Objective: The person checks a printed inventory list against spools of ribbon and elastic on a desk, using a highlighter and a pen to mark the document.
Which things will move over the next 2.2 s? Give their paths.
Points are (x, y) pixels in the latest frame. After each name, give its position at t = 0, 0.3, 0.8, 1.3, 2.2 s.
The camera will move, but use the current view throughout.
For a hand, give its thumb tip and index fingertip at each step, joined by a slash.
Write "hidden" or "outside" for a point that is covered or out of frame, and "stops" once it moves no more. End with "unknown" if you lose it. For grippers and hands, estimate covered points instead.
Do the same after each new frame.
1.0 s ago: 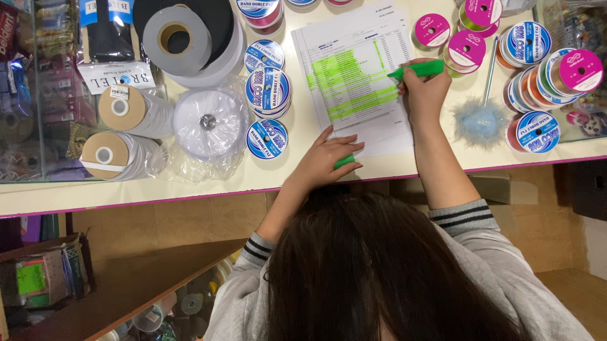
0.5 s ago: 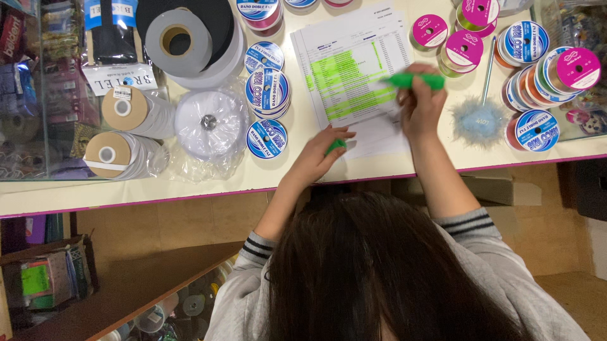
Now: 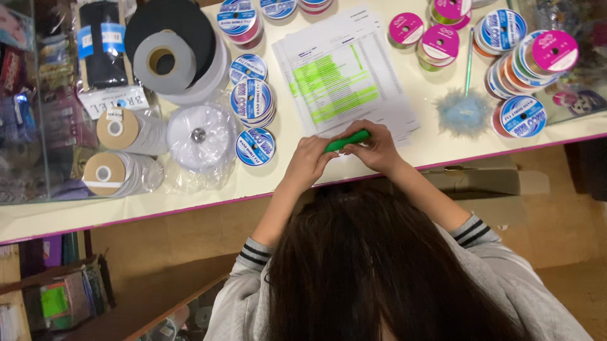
green highlighter: (348, 140) (358, 127) (355, 137) (349, 133) (351, 139)
ribbon spool with pink label: (440, 45) (440, 45) (441, 44) (321, 19) (243, 62)
left hand: (337, 153)/(336, 141) (345, 140)/(348, 127) (342, 142)/(350, 130) (342, 142)/(341, 132) (343, 143)/(342, 135)
right hand: (343, 144)/(346, 132) (370, 126)/(373, 108) (426, 53)/(441, 39) (322, 36)/(324, 14) (250, 77)/(241, 60)

